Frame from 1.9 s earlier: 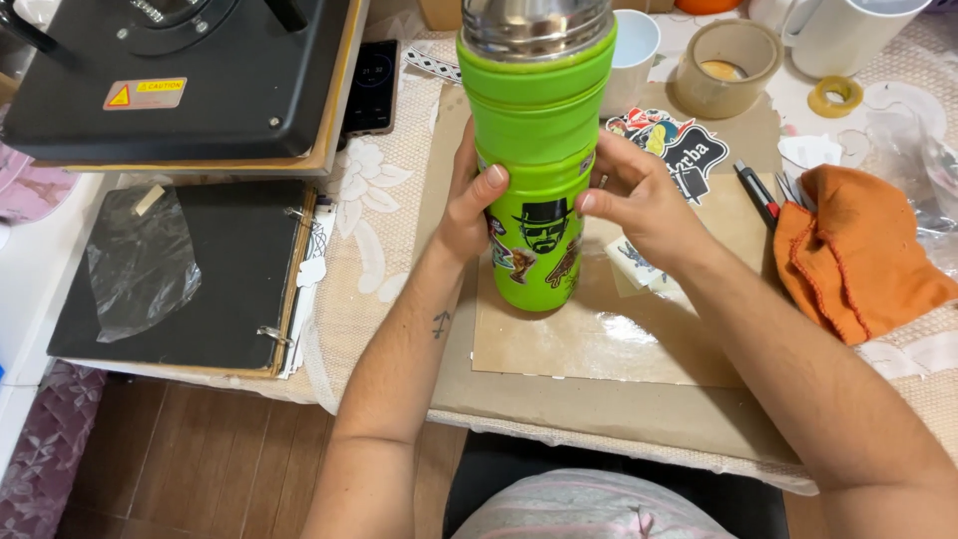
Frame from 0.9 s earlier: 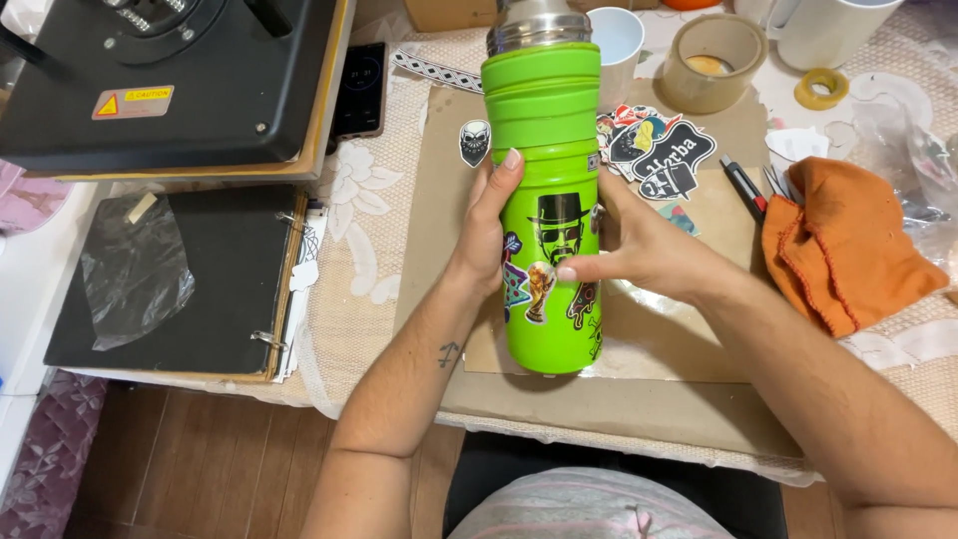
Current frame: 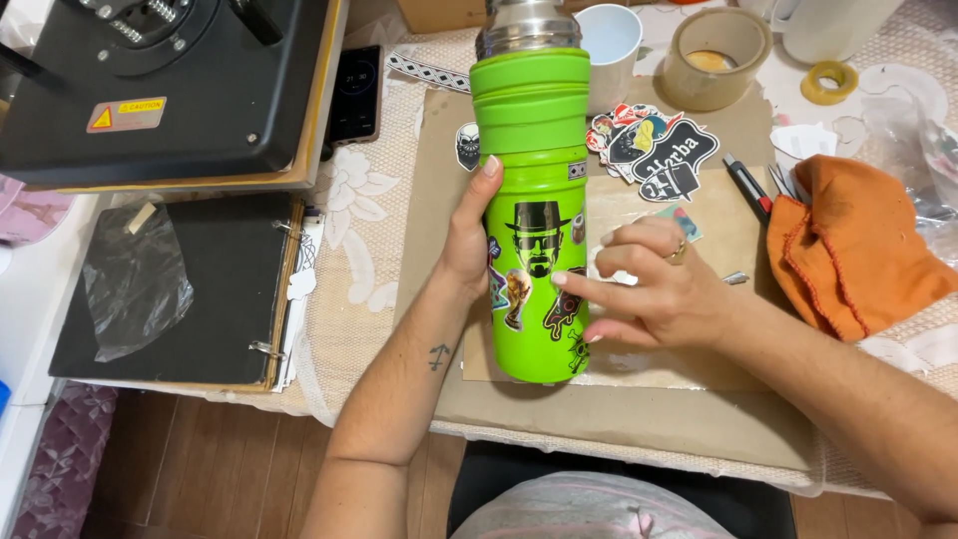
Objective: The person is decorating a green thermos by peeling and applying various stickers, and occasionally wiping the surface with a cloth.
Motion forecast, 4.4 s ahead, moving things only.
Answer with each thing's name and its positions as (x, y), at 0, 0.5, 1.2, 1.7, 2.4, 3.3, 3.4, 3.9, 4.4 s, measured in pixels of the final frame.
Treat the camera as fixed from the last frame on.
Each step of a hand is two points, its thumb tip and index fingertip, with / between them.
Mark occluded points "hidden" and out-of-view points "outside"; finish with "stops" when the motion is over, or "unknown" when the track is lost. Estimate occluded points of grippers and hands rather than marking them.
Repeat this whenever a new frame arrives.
green thermos with stickers: (534, 192) (537, 193) (538, 196) (418, 176) (407, 151) (383, 150) (384, 151) (431, 157) (461, 164)
black and white skull sticker: (469, 145) (469, 145) (469, 145) hidden hidden hidden hidden (538, 164) (509, 296)
left hand: (503, 149)/(541, 150) (515, 168)/(512, 133) (526, 168)/(515, 131) (353, 154)/(377, 106) (345, 122)/(408, 98) (324, 125)/(371, 94) (329, 125)/(372, 96) (390, 123)/(427, 99) (435, 132)/(426, 105)
right hand: (592, 345)/(563, 285) (558, 330)/(534, 273) (548, 321)/(534, 229) (592, 308)/(588, 261) (483, 117)/(492, 124) (471, 167)/(484, 122) (472, 164)/(485, 121) (556, 185)/(573, 145) (522, 309)/(547, 258)

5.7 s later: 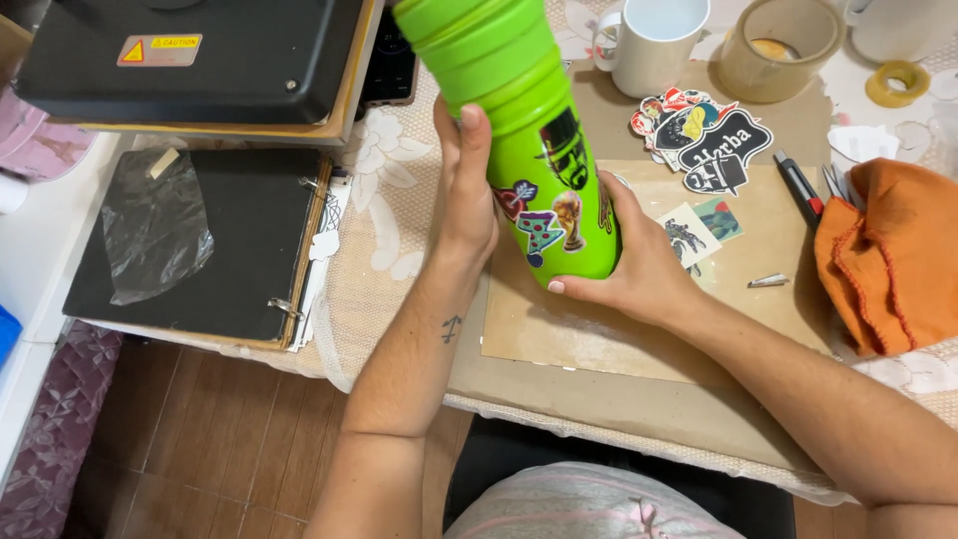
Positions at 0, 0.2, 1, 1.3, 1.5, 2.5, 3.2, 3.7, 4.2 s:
green thermos with stickers: (519, 117) (568, 112) (605, 108) (586, 117) (546, 129) (560, 144) (539, 137) (559, 156) (563, 145)
left hand: (469, 115)/(475, 73) (532, 147)/(537, 73) (576, 186)/(584, 83) (522, 156)/(569, 77) (513, 155)/(557, 87) (547, 202)/(548, 108) (500, 171)/(547, 121) (501, 142)/(562, 126) (569, 202)/(564, 145)
right hand: (554, 288)/(598, 172) (584, 274)/(601, 172) (625, 267)/(576, 185) (612, 291)/(575, 206) (592, 303)/(570, 208) (615, 211)/(621, 213) (624, 195)/(633, 191) (590, 345)/(634, 219) (589, 323)/(617, 229)

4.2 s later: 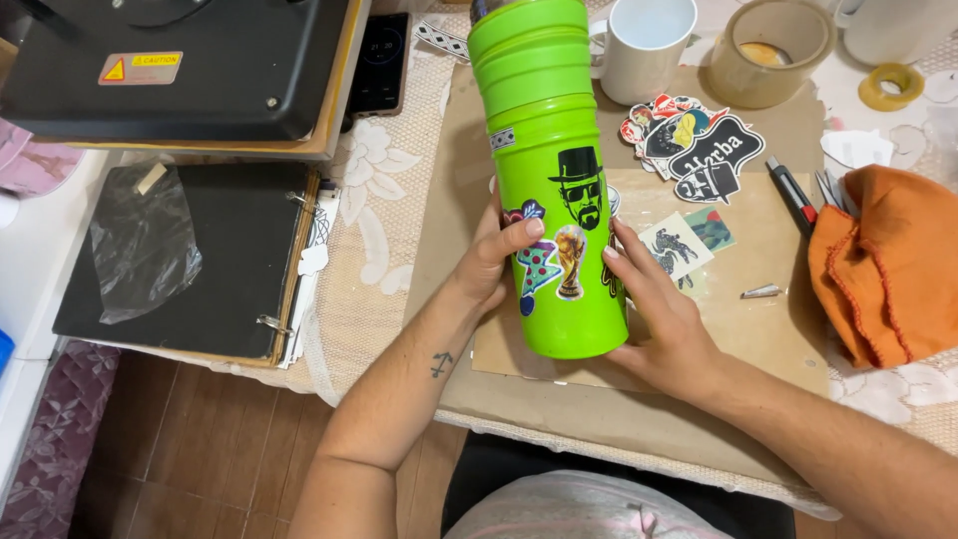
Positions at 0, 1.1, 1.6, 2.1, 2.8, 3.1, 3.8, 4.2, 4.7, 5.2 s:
green thermos with stickers: (548, 162) (506, 182) (535, 142) (500, 159) (490, 166) (535, 158) (513, 162) (530, 183) (552, 198) (549, 203)
left hand: (553, 222)/(549, 161) (461, 253)/(548, 156) (489, 213)/(537, 144) (458, 180)/(533, 155) (429, 209)/(521, 164) (511, 210)/(522, 144) (506, 225)/(513, 160) (483, 232)/(566, 174) (513, 224)/(577, 195) (499, 247)/(579, 216)
right hand: (579, 340)/(604, 247) (628, 388)/(537, 296) (569, 334)/(632, 243) (597, 327)/(588, 327) (582, 355)/(572, 266) (572, 349)/(592, 236) (593, 342)/(583, 229) (619, 342)/(540, 297) (579, 355)/(551, 253) (583, 372)/(545, 292)

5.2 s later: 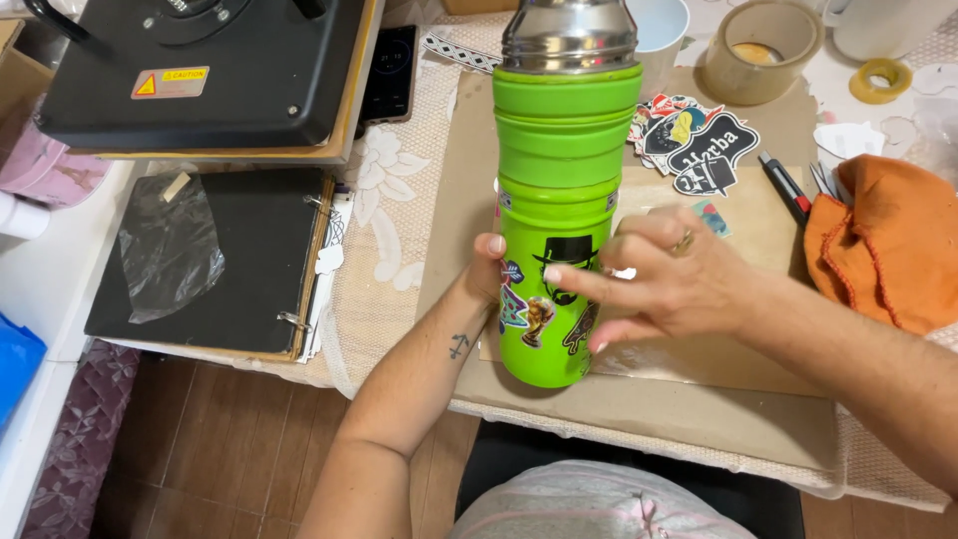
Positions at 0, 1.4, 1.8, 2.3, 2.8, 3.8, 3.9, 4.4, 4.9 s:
green thermos with stickers: (558, 195) (569, 203) (575, 198) (578, 199) (588, 202) (573, 191) (574, 194) (583, 201) (583, 206)
left hand: (512, 237)/(587, 207) (510, 245)/(583, 207) (540, 246)/(591, 201) (550, 243)/(596, 197) (569, 255)/(601, 190) (550, 226)/(596, 190) (556, 233)/(595, 191) (552, 219)/(607, 202) (556, 197)/(600, 214)
right hand: (595, 354)/(557, 277) (602, 337)/(573, 253) (606, 363)/(583, 275) (617, 263)/(702, 143) (573, 264)/(607, 176) (567, 249)/(590, 152) (571, 260)/(591, 155) (574, 280)/(606, 159) (587, 251)/(581, 185)

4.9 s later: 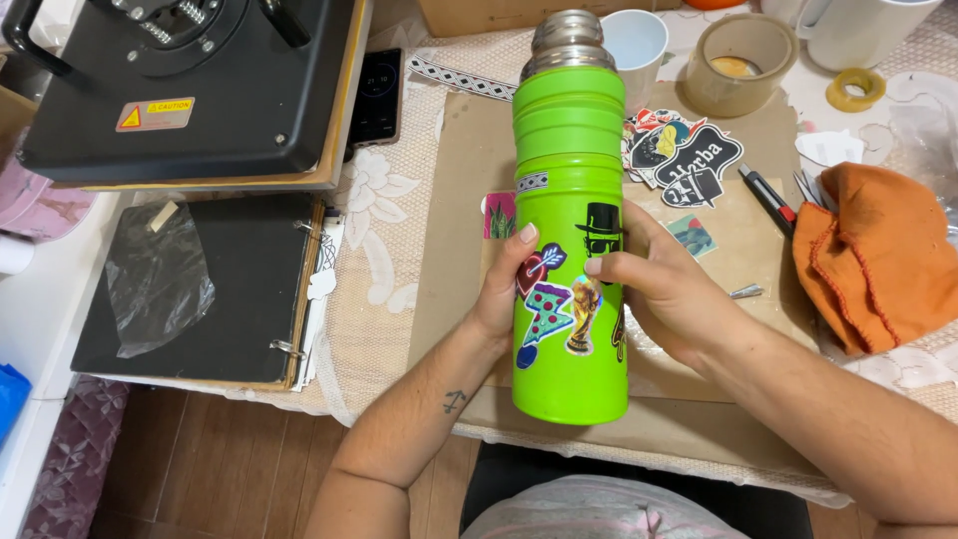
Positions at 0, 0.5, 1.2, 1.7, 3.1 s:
green thermos with stickers: (570, 222) (539, 198) (543, 182) (539, 180) (450, 182)
left hand: (543, 214)/(588, 228) (527, 218)/(549, 196) (530, 222)/(532, 169) (519, 217)/(531, 175) (527, 245)/(523, 189)
right hand: (576, 267)/(567, 200) (605, 281)/(638, 172) (586, 343)/(617, 197) (594, 335)/(591, 197) (608, 272)/(612, 269)

